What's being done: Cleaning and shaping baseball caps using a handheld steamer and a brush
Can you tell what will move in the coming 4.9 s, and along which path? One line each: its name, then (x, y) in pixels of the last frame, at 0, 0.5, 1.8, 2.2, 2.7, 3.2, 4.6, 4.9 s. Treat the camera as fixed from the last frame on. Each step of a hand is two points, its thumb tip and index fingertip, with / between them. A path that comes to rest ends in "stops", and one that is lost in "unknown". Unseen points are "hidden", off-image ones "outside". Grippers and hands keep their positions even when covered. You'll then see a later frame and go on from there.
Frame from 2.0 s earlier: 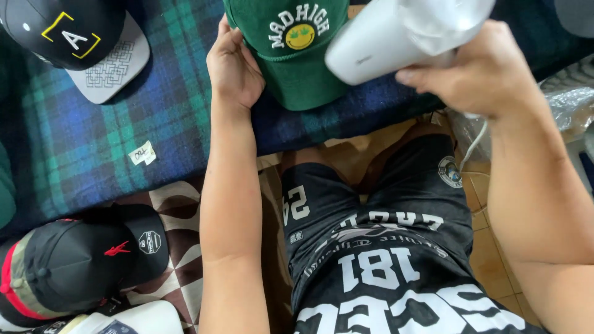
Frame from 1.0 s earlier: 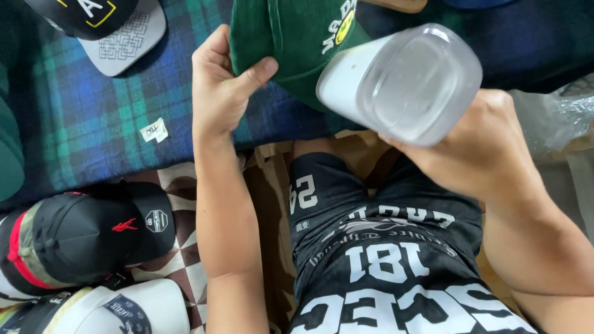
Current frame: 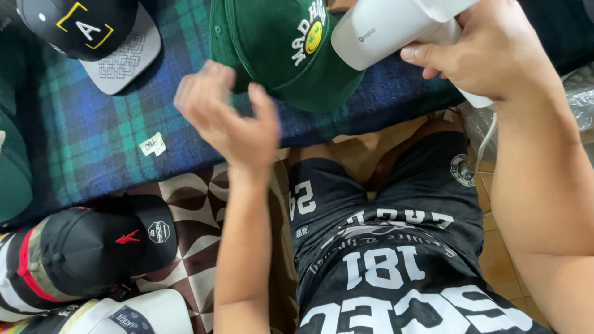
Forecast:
green MADHIGH baseball cap: (283, 48) (256, 28) (273, 52) (268, 53) (264, 57) (258, 54) (271, 51) (265, 61)
white handheld steamer: (408, 28) (478, 15) (395, 52) (379, 81) (401, 47) (382, 63) (350, 103) (380, 66)
left hand: (260, 83)/(241, 74) (264, 68)/(257, 44) (229, 41)/(222, 13) (257, 69)/(209, 49) (259, 82)/(217, 49) (263, 93)/(230, 56) (240, 91)/(254, 80) (240, 88)/(249, 80)
right hand: (413, 55)/(414, 16) (460, 39)/outside (390, 97)/(406, 74) (388, 100)/(400, 78) (400, 76)/(415, 70) (376, 86)/(412, 45) (353, 144)/(363, 101) (376, 110)/(385, 83)

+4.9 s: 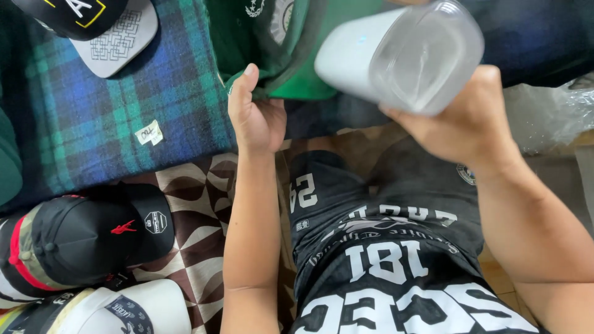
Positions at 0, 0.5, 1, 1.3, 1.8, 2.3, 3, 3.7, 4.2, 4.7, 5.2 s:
white handheld steamer: (399, 58) (370, 74) (379, 65) (390, 58) (399, 37) (398, 45) (405, 36) (377, 61) (437, 24) (400, 51) (401, 8)
left hand: (250, 71)/(260, 63) (251, 70)/(248, 48) (249, 83)/(237, 52) (249, 86)/(258, 74) (254, 88)/(272, 74) (245, 82)/(251, 84) (247, 83)/(254, 83) (248, 84)/(263, 75) (244, 82)/(251, 82) (240, 83)/(246, 88) (256, 96)/(261, 75)
right hand: (391, 104)/(403, 75) (371, 127)/(378, 89) (375, 124)/(384, 84) (386, 113)/(398, 72) (397, 49)/outside (399, 69)/(411, 38) (400, 76)/(413, 44) (383, 119)/(383, 64) (419, 50)/(446, 10) (399, 65)/(422, 34) (400, 29)/outside

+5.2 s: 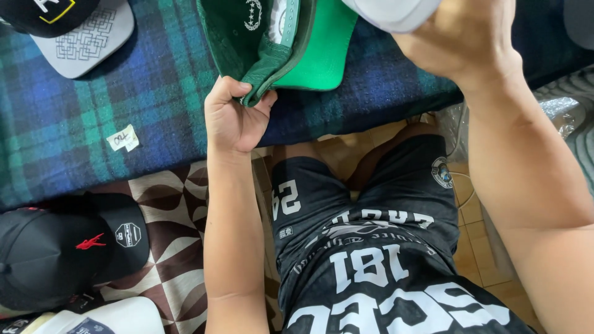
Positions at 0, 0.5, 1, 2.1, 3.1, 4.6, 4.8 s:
green MADHIGH baseball cap: (277, 45) (263, 42) (270, 55) (293, 57) (304, 68) (302, 66) (294, 67)
white handheld steamer: (392, 13) (398, 25) (435, 42) (441, 87) (410, 125) (395, 130) (420, 91)
left hand: (243, 93)/(250, 72) (247, 89)/(243, 68) (229, 101)/(242, 96) (234, 94)/(236, 80) (229, 58)/(254, 60) (231, 69)/(252, 58) (234, 70)/(252, 58)
right hand: (391, 34)/(418, 4) (395, 62)/(410, 19) (418, 86)/(437, 66) (424, 127)/(444, 96) (409, 160)/(432, 140) (395, 157)/(418, 136) (407, 128)/(433, 109)

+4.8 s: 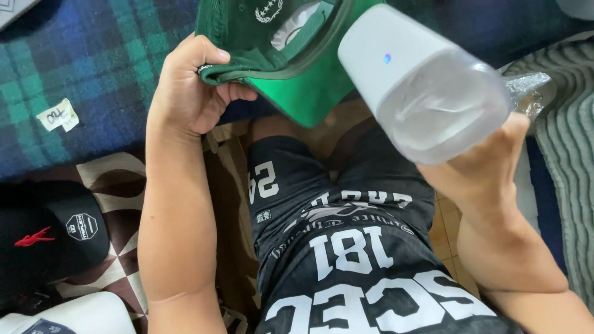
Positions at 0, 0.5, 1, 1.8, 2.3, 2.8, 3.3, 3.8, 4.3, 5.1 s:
green MADHIGH baseball cap: (283, 51) (285, 44) (282, 47) (262, 19) (252, 14) (224, 11) (237, 36) outside outside outside
white handheld steamer: (422, 83) (376, 114) (430, 85) (529, 7) (513, 5) outside outside stops
left hand: (216, 52)/(236, 38) (215, 50)/(237, 35) (216, 53)/(240, 37) (187, 57)/(219, 46) (187, 54)/(215, 48) (204, 71)/(200, 44) (195, 55)/(208, 26) (197, 33)/(209, 17) (148, 10)/outside (157, 38)/(172, 12)
right hand: (404, 122)/(433, 103) (373, 152)/(394, 121) (411, 136)/(437, 90) (550, 18)/(524, 15) outside/(499, 4) outside (364, 30)/outside (333, 29)/outside (297, 38)/outside outside

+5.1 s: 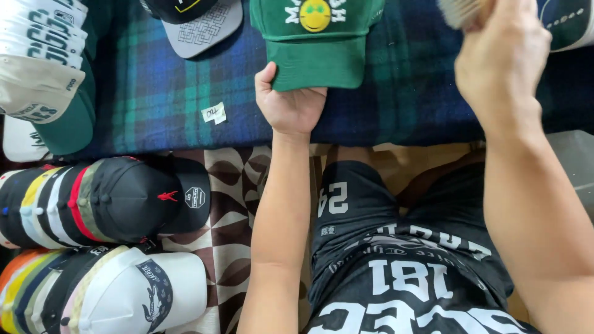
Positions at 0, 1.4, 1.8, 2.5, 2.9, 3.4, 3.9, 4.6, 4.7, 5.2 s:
green MADHIGH baseball cap: (316, 32) (368, 43) (367, 47) (367, 43) (370, 56) (358, 47) (363, 60) (337, 52) (326, 52) (320, 32)
wooden brush: (469, 13) (395, 129) (390, 18) (407, 128) (395, 158) (399, 134) (475, 53) (474, 2) outside outside
left hand: (272, 63)/(290, 46) (301, 65)/(336, 44) (302, 80)/(354, 45) (289, 64)/(326, 45) (295, 78)/(328, 60) (287, 72)/(324, 45) (290, 84)/(322, 57) (272, 94)/(305, 54) (261, 90)/(290, 57) (261, 83)/(274, 57)
right hand: (479, 25)/(486, 6) (410, 138)/(410, 140) (338, 54)/(366, 1) (415, 135)/(413, 126) (388, 174)/(384, 151) (403, 142)/(402, 137) (452, 83)/(464, 59) unknown

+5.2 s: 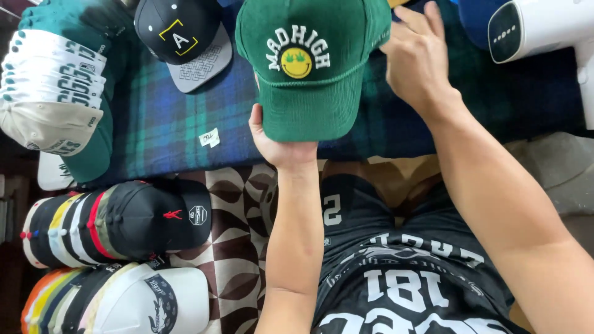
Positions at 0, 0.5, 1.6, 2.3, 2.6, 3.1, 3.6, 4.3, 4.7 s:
green MADHIGH baseball cap: (308, 60) (350, 54) (339, 64) (333, 63) (334, 63) (336, 62) (320, 68) (332, 71) (346, 57)
left hand: (258, 109)/(268, 86) (302, 93)/(300, 62) (309, 92)/(304, 69) (302, 100)/(289, 65) (311, 104)/(300, 69) (313, 104)/(308, 78) (254, 74)/(266, 72) (261, 83)/(269, 70) (288, 61)/(300, 49)
right hand: (399, 40)/(391, 35) (396, 80)/(398, 42) (397, 66)/(390, 36) (389, 77)/(384, 40) (391, 76)/(383, 41) (392, 82)/(391, 40) (388, 89)/(382, 45) (399, 83)/(397, 47) (404, 92)/(410, 53)

